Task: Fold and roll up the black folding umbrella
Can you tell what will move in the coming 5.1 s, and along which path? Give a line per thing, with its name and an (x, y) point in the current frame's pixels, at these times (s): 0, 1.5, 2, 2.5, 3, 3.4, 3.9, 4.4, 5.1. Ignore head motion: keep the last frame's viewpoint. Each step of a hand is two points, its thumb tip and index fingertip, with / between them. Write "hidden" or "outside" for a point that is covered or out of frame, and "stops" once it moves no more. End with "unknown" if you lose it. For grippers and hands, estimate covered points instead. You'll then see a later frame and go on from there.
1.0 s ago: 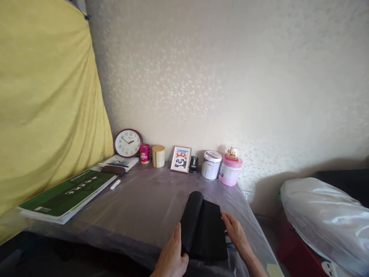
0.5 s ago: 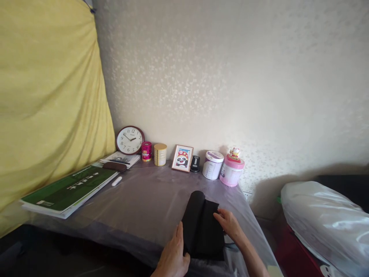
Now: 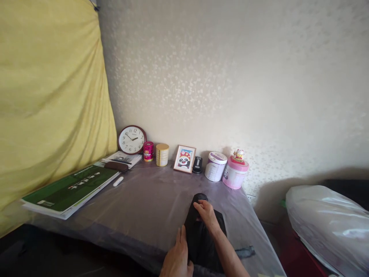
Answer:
left hand: (186, 267)/(183, 227) (181, 247)/(189, 227) (181, 266)/(186, 226) (181, 270)/(187, 227) (180, 273)/(188, 228) (180, 269)/(185, 230) (183, 257)/(184, 239) (187, 259)/(190, 228) (188, 259)/(188, 226)
right hand: (194, 202)/(195, 203) (204, 196)/(201, 196) (223, 220)/(220, 223) (218, 217)/(218, 219) (200, 200)/(198, 202) (193, 202)/(193, 201) (187, 213)/(182, 214) (189, 218)/(183, 218) (205, 197)/(204, 193)

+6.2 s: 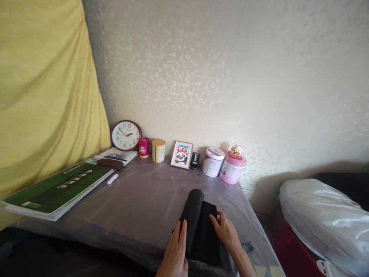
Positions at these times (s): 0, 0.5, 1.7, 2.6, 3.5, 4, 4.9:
black folding umbrella: (198, 225) (198, 225) (193, 226) (192, 226) (197, 224) (196, 224) (191, 223)
left hand: (178, 263)/(185, 222) (179, 264)/(185, 223) (179, 257)/(180, 236) (179, 257)/(185, 223) (180, 258)/(184, 220) (178, 261)/(184, 221) (178, 260)/(181, 223)
right hand: (213, 216)/(215, 213) (206, 201)/(203, 204) (187, 207)/(183, 209) (188, 196)/(183, 198) (212, 211)/(210, 212) (208, 208)/(208, 209) (192, 197)/(192, 196)

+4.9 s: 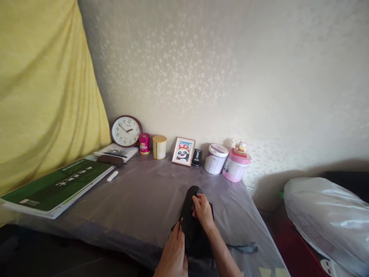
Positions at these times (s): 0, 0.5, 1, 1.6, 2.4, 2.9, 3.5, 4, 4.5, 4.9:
left hand: (180, 260)/(183, 223) (177, 258)/(183, 220) (176, 258)/(181, 225) (175, 257)/(178, 225) (182, 252)/(181, 218) (181, 243)/(181, 217) (183, 243)/(182, 216) (180, 250)/(179, 217) (177, 254)/(177, 216) (178, 254)/(178, 213)
right hand: (194, 196)/(194, 195) (186, 207)/(181, 206) (190, 207)/(183, 203) (189, 209)/(184, 205) (186, 200)/(182, 205) (199, 195)/(196, 190) (210, 215)/(209, 212) (196, 208)/(197, 202) (186, 206)/(186, 200) (181, 207)/(180, 205)

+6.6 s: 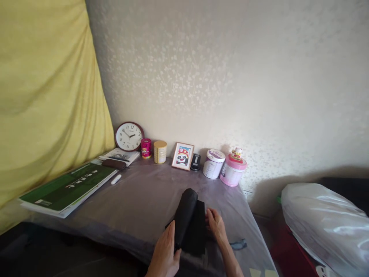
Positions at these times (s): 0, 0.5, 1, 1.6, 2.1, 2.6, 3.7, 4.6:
black folding umbrella: (188, 221) (186, 219) (183, 218) (182, 217) (182, 217) (181, 217) (183, 218) (179, 217)
left hand: (174, 251)/(173, 223) (176, 250)/(173, 221) (173, 245)/(170, 220) (172, 245)/(167, 225) (172, 246)/(172, 218) (172, 247)/(170, 221) (171, 242)/(168, 221) (170, 242)/(167, 222)
right hand: (208, 210)/(205, 211) (196, 213)/(197, 209) (182, 207)/(184, 201) (175, 208)/(176, 206) (173, 210)/(172, 211) (176, 205)/(170, 206) (198, 213)/(197, 212) (179, 210)/(181, 203)

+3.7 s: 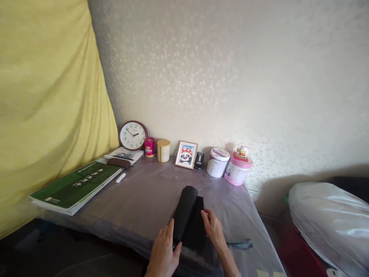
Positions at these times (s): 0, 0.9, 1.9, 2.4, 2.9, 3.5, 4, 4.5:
right hand: (203, 212)/(202, 211) (184, 208)/(185, 202) (177, 212)/(174, 208) (177, 211)/(172, 207) (180, 201)/(174, 199) (201, 189)/(198, 189) (199, 203)/(197, 202) (185, 203)/(188, 198)

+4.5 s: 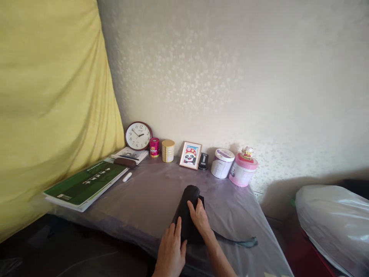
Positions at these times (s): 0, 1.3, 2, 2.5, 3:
black folding umbrella: (188, 215) (191, 213) (204, 213) (205, 215) (206, 217)
right hand: (190, 203)/(193, 198) (194, 197)/(203, 195) (209, 199)/(212, 194) (212, 202)/(213, 196) unknown

